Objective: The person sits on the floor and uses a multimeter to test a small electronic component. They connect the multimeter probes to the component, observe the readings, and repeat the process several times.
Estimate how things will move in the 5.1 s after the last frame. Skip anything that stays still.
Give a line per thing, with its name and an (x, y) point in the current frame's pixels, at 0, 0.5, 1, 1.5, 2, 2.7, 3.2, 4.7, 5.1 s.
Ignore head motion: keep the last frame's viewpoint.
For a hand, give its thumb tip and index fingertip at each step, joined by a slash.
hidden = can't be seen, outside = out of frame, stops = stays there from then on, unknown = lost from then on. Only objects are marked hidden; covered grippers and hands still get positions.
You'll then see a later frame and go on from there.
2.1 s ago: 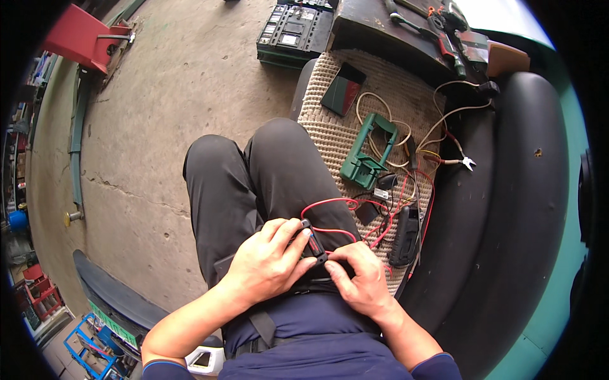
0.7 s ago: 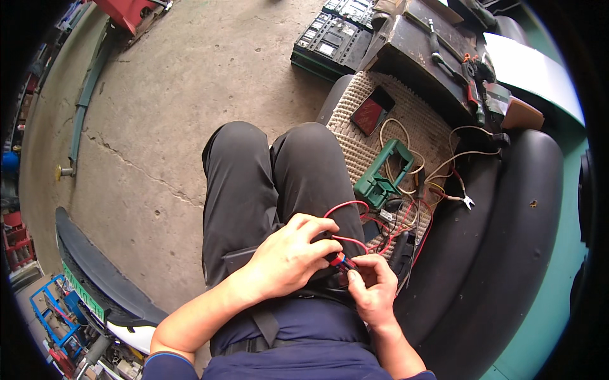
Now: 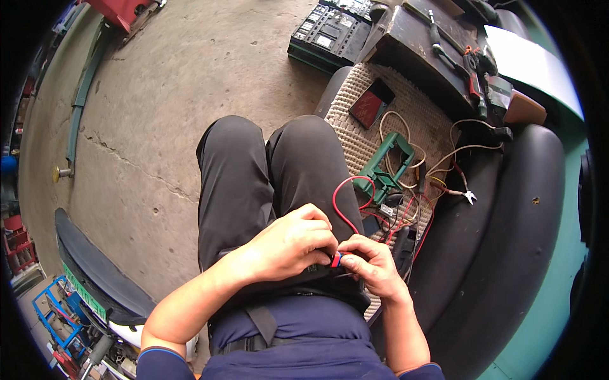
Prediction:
red and black 9V battery: (340, 258) (339, 257) (345, 253) (343, 255) (341, 252) (406, 214) (404, 208) stops
silver 9V battery: (387, 210) (387, 210) (387, 210) (387, 210) (387, 210) (387, 210) (387, 210) (344, 260) (352, 268)
left hand: (324, 265)/(332, 253) (321, 263)/(324, 255) (325, 261)/(336, 253) (318, 262)/(329, 257) (328, 257)/(339, 250) (305, 253)/(319, 249) (317, 256)/(318, 248) (315, 259)/(326, 237) (317, 258)/(326, 236)
right hand: (342, 259)/(334, 254) (338, 258)/(331, 252) (341, 240)/(333, 245) (333, 239)/(331, 248) (335, 228)/(333, 236) (401, 218)/(401, 212) (402, 213)/(405, 207) (341, 271)/(343, 251) (341, 279)/(354, 261)

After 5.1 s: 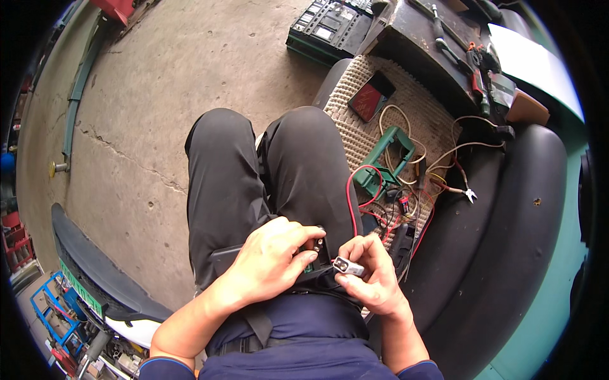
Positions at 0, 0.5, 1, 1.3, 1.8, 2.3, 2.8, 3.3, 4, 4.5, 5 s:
black digital multimeter: (281, 266) (277, 264) (275, 261) (275, 262) (290, 267) (295, 265) (294, 265) (293, 265) (291, 267) (290, 269) hidden
silver 9V battery: (348, 267) (340, 249) (341, 250) (344, 251) (341, 250) (340, 245) (330, 242) (329, 240) (327, 239) (327, 246) (326, 249)
left hand: (312, 256)/(322, 233) (315, 259)/(323, 236) (314, 255)/(324, 239) (319, 252)/(326, 241) (321, 255)/(343, 238) (319, 264)/(343, 244) (320, 257)/(335, 232) (310, 257)/(332, 233) (318, 254)/(333, 221) (310, 262)/(341, 228) (310, 264)/(343, 232)
right hand: (337, 278)/(350, 259) (337, 263)/(344, 241) (336, 261)/(344, 241) (339, 262)/(347, 240) (344, 258)/(341, 219) (340, 256)/(354, 196) (321, 267)/(343, 215) (326, 259)/(339, 219) (326, 254)/(336, 223) (337, 257)/(337, 226) (334, 238)/(339, 235)

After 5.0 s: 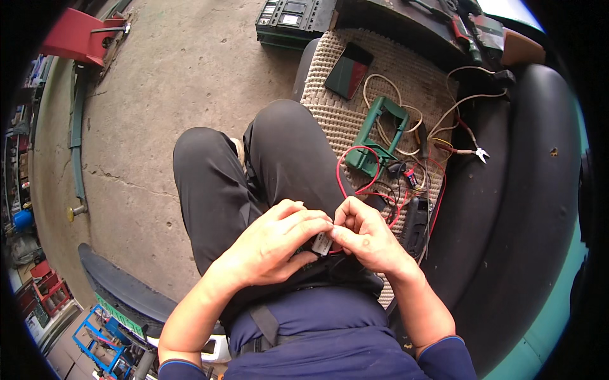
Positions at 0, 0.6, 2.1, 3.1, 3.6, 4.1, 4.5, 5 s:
silver 9V battery: (323, 243) (319, 249) (337, 247) (324, 258) (324, 260) (332, 256) (327, 253) (320, 258)
left hand: (310, 260)/(332, 224) (313, 268)/(337, 225) (312, 279)/(328, 243) (287, 264)/(299, 246) (308, 261)/(308, 247) (312, 259)/(313, 244) (311, 256)/(307, 248) (309, 257)/(307, 245)
right hand: (328, 230)/(335, 226) (325, 236)/(333, 232) (344, 248)/(337, 228) (324, 276)/(328, 260) (325, 275)/(328, 261) (339, 262)/(336, 248) (332, 265)/(331, 250) (320, 276)/(318, 258)

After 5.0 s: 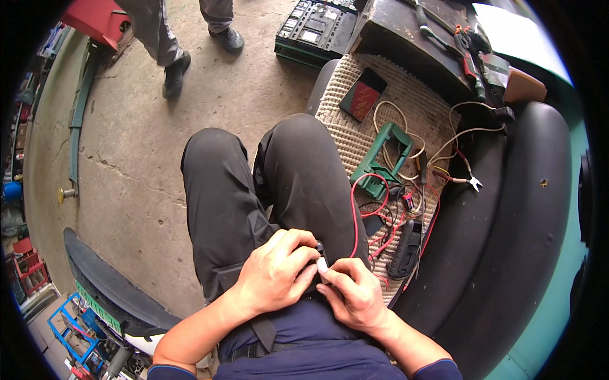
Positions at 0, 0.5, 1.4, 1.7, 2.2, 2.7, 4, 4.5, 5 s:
black digital multimeter: (276, 274) (279, 271) (278, 282) (278, 281) (281, 248) (284, 217) (286, 225) stops
left hand: (314, 267)/(314, 255) (312, 264)/(312, 252) (309, 276)/(312, 264) (259, 281)/(250, 245) (242, 292)/(239, 240) (275, 201)/(279, 174) (269, 214)/(259, 178) (267, 214)/(258, 180) (264, 220)/(257, 181)
right hand: (321, 286)/(323, 268) (317, 278)/(327, 257) (319, 269)/(317, 248) (321, 277)/(321, 244) (304, 274)/(296, 244) (300, 260)/(304, 227) (303, 276)/(309, 233) stops

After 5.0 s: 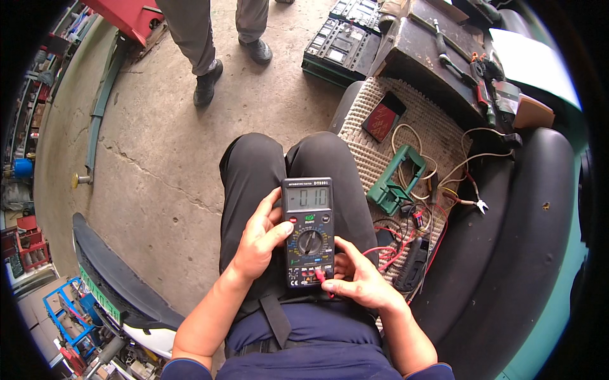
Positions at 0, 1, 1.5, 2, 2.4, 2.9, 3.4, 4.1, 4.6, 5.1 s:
black digital multimeter: (308, 234) (308, 235) (314, 232) (319, 232) (319, 230) (304, 229) (294, 225) stops
red and black 9V battery: (417, 218) (417, 218) (417, 218) (417, 218) (417, 218) (417, 218) (422, 216) (311, 280) (308, 285) (308, 288)
red and black test probes with leads: (392, 261) (392, 261) (392, 261) (392, 261) (392, 261) (392, 261) (392, 261) (390, 264) (436, 298) (389, 300)
left hand: (288, 225)/(283, 189) (290, 226)/(284, 190) (298, 222)/(293, 190) (303, 224)/(293, 189) (304, 221)/(297, 191) (287, 224)/(280, 189) (271, 237)/(271, 203) (322, 287)/(325, 270) (319, 295)/(326, 279) (318, 296)/(324, 279)
right hand: (321, 283)/(328, 237) (318, 286)/(324, 239) (325, 284)/(335, 239) (338, 280)/(350, 244) (337, 280)/(347, 244) (408, 241)/(414, 227) (416, 222)/(424, 214) (388, 256)/(398, 260) (435, 276)/(433, 269) (379, 294)/(372, 296)

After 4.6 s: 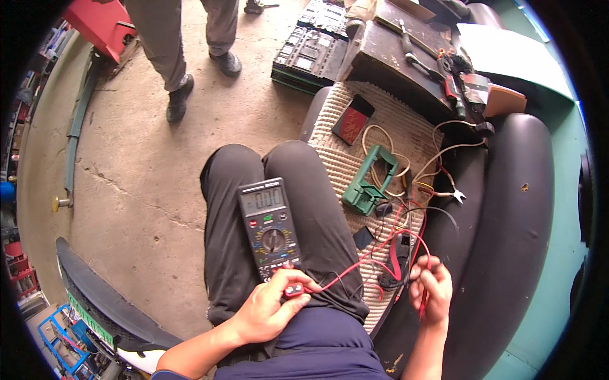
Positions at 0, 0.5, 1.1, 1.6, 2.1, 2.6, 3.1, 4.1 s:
red and black 9V battery: (293, 290) (292, 293) (306, 306) (309, 311) stops
red and black test probes with leads: (423, 290) (375, 297) (364, 292) (362, 295) stops
left hand: (306, 299)/(310, 282) (304, 300)/(308, 283) (313, 317)/(321, 295) (314, 323)/(323, 301) (316, 327)/(325, 303) stops
right hand: (419, 269)/(416, 263) (365, 292)/(359, 295) (339, 306)/(339, 291) (332, 310)/(335, 297) (331, 314)/(333, 303) (329, 315)/(331, 304) (329, 315)/(331, 306) (333, 312)/(335, 303)

